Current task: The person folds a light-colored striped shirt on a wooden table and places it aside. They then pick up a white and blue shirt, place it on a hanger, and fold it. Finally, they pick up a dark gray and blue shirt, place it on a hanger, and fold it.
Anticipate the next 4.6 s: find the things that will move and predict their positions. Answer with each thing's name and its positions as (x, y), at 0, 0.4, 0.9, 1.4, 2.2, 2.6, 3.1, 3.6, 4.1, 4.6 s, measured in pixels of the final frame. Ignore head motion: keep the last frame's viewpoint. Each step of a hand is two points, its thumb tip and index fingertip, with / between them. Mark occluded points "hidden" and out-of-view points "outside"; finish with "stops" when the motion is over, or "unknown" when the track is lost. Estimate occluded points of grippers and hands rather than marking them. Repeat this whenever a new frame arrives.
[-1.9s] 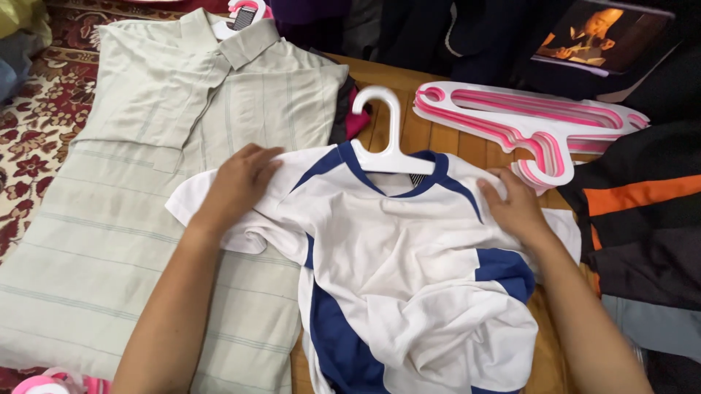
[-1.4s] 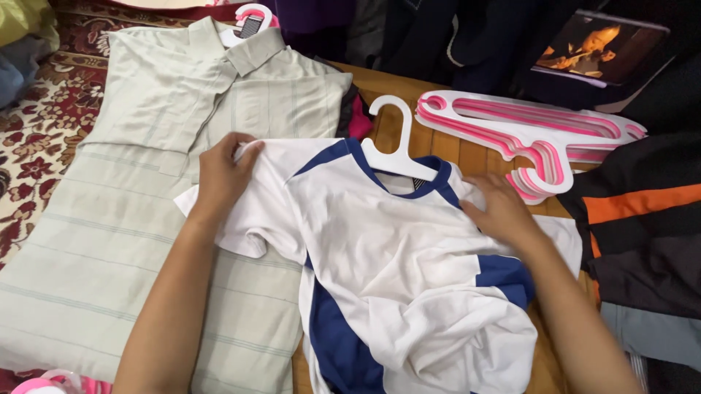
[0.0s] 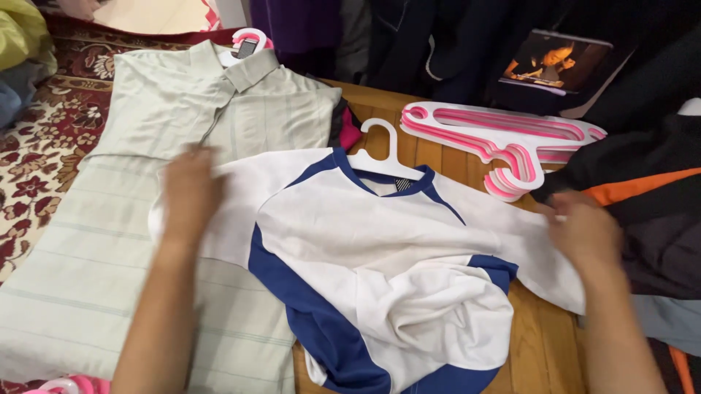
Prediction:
white and blue T-shirt: (383, 260) (380, 247) (376, 239) (383, 243) (382, 239) (394, 226) (394, 227) (394, 217) (401, 204) (401, 226)
white plastic hanger: (389, 165) (379, 145) (374, 124) (388, 132) stops
left hand: (226, 177)/(218, 151) (361, 221)/(361, 208) (352, 219)/(350, 188) (302, 207)/(306, 195) (270, 212)/(269, 211) (250, 140)/(243, 146) (272, 164)/(281, 172) (291, 212)/(272, 226) (223, 145)/(223, 164) (292, 227)/(256, 220)
right hand: (545, 208)/(556, 201) (381, 173)/(374, 162) (396, 185)/(394, 161) (518, 250)/(526, 236) (504, 226)/(497, 228) (550, 185)/(544, 202) (541, 197)/(532, 198) (524, 219)/(516, 222) (582, 195)/(574, 196) (528, 243)/(524, 235)

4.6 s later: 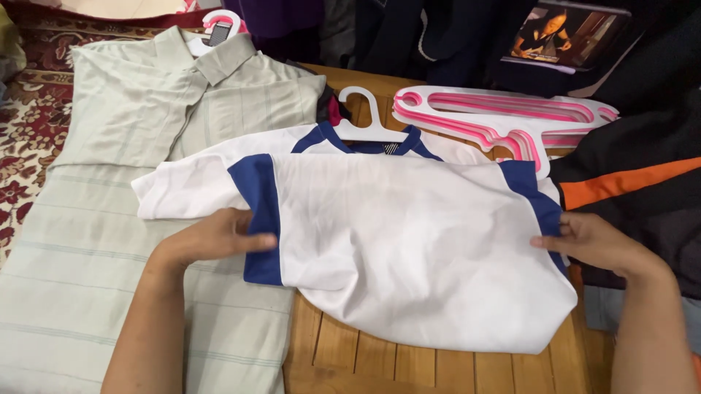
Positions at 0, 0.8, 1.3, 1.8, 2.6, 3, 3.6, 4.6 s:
white and blue T-shirt: (394, 232) (391, 227) (384, 234) (386, 231) (381, 282) (388, 247) (382, 235) (376, 235)
white plastic hanger: (373, 131) (373, 131) (373, 131) (373, 131) (373, 131) (373, 131) (382, 158) (387, 152)
left hand: (276, 240)/(236, 234) (148, 167)/(149, 206) (246, 194)/(226, 201) (226, 173)/(237, 158) (185, 346)/(191, 346) (222, 203)/(214, 192) (346, 189)/(345, 173) (213, 189)/(191, 183)
right hand: (533, 243)/(527, 234) (648, 213)/(644, 215) (521, 229)/(520, 226) (571, 194)/(549, 194) (644, 332)/(633, 325) (561, 225)/(560, 221) (401, 184)/(403, 154) (450, 206)/(461, 178)

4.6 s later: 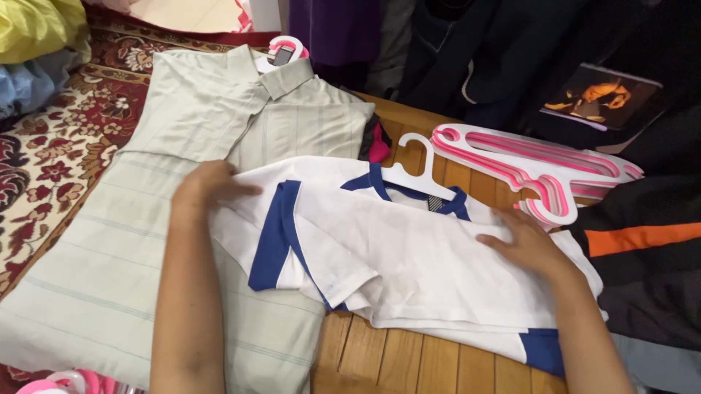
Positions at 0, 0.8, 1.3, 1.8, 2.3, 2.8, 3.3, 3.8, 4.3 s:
white and blue T-shirt: (405, 257) (407, 259) (433, 262) (408, 257) (397, 257) (400, 264) (353, 225) (255, 185) (246, 124)
white plastic hanger: (423, 182) (423, 182) (423, 182) (423, 182) (423, 182) (429, 192) (403, 145) (281, 118) (276, 54)
left hand: (259, 194)/(237, 187) (229, 216)/(221, 211) (357, 204)/(363, 189) (349, 216)/(351, 196) (297, 219)/(271, 209) (326, 266)/(307, 259) (245, 233)/(222, 205) (139, 194)/(125, 184) (132, 121)/(102, 101)
right hand: (479, 238)/(490, 213) (541, 267)/(555, 256) (545, 271)/(569, 276) (503, 244)/(490, 215) (467, 234)/(486, 202) (470, 230)/(478, 230) (450, 188)/(458, 183) (325, 146)/(337, 141) (323, 84)/(332, 79)

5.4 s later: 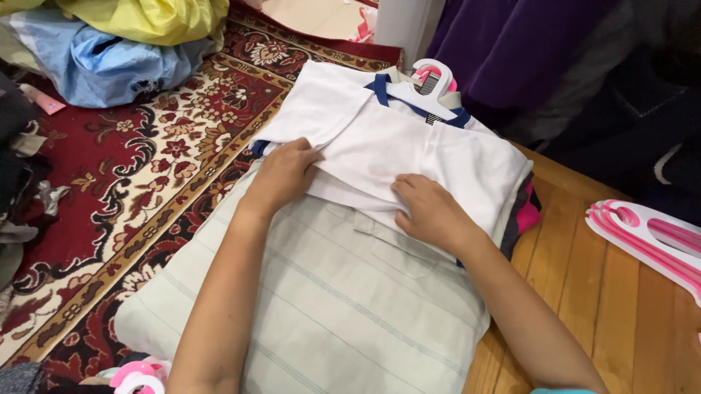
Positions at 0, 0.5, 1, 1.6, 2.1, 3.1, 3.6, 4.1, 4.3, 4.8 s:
white and blue T-shirt: (389, 153) (392, 156) (383, 181) (365, 225) (341, 259) (334, 273) (331, 239) (330, 241) (336, 242) (344, 248)
left hand: (315, 172)/(319, 166) (346, 180)/(360, 156) (332, 200)/(335, 198) (250, 285)/(266, 254) (142, 329)/(165, 311) (459, 305)/(461, 260) (532, 227)/(511, 215) (453, 160)/(454, 134) (442, 168)/(444, 126) (309, 154)/(297, 136)
right hand: (399, 215)/(394, 190) (401, 213)/(399, 209) (356, 251)/(361, 245) (393, 357)/(391, 341) outside (445, 362)/(445, 358) (527, 220)/(530, 203) (483, 254)/(472, 229) (480, 260)/(466, 247) (370, 204)/(367, 189)

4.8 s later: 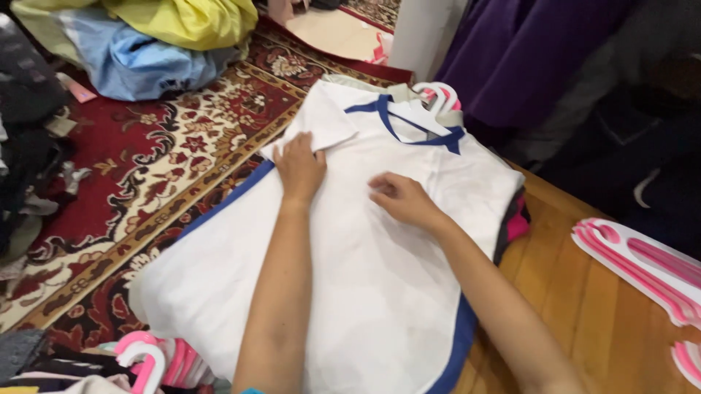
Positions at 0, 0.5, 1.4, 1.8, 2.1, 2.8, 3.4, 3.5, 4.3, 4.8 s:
white and blue T-shirt: (345, 241) (352, 237) (357, 222) (352, 231) (349, 237) (340, 224) (345, 222) (344, 222) (357, 232) (353, 216)
white plastic hanger: (425, 117) (425, 117) (448, 102) (447, 106) (447, 106) (447, 106) (449, 99) (444, 101) (452, 115) (452, 115)
left hand: (320, 151)/(311, 134) (358, 141)/(356, 119) (395, 157)/(385, 133) (389, 155)/(383, 137) (379, 190)/(377, 161) (479, 230)/(460, 202) (440, 180)/(437, 149) (441, 179)/(438, 156) (379, 288)/(387, 264) (322, 368)/(333, 323)
right hand: (373, 197)/(371, 184) (367, 119)/(368, 114) (470, 126)/(471, 123) (444, 145)/(449, 147) (419, 244)/(426, 213) (478, 158)/(495, 137) (483, 128)/(483, 122) (477, 125)/(477, 123) outside/(399, 363) (411, 311)/(412, 298)

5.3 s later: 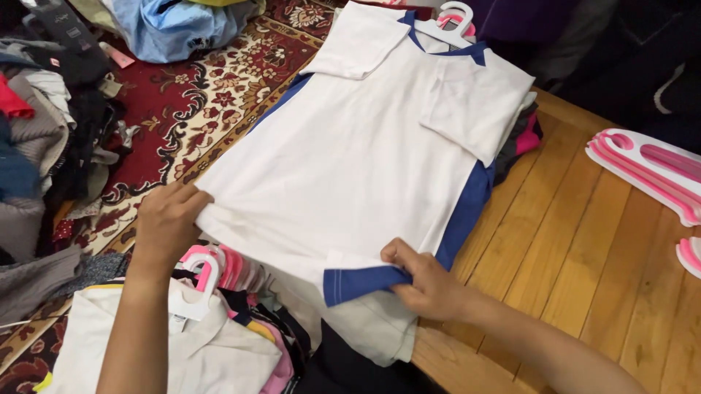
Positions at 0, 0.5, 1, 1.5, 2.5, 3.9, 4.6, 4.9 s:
white and blue T-shirt: (367, 153) (365, 172) (355, 171) (348, 151) (350, 152) (544, 154) stops
white plastic hanger: (450, 35) (450, 35) (450, 35) (450, 35) (446, 23) (500, 44) hidden hidden
left hand: (198, 207)/(204, 207) (255, 205)/(265, 197) (433, 108)/(427, 121) (433, 109)/(432, 74) (427, 108)/(440, 93) (561, 243)/(571, 221) outside outside
right hand: (395, 285)/(386, 267) (395, 348)/(377, 337) (462, 187)/(469, 174) (456, 123)/(457, 119) (435, 74)/(447, 52) (637, 283)/(667, 259) outside outside

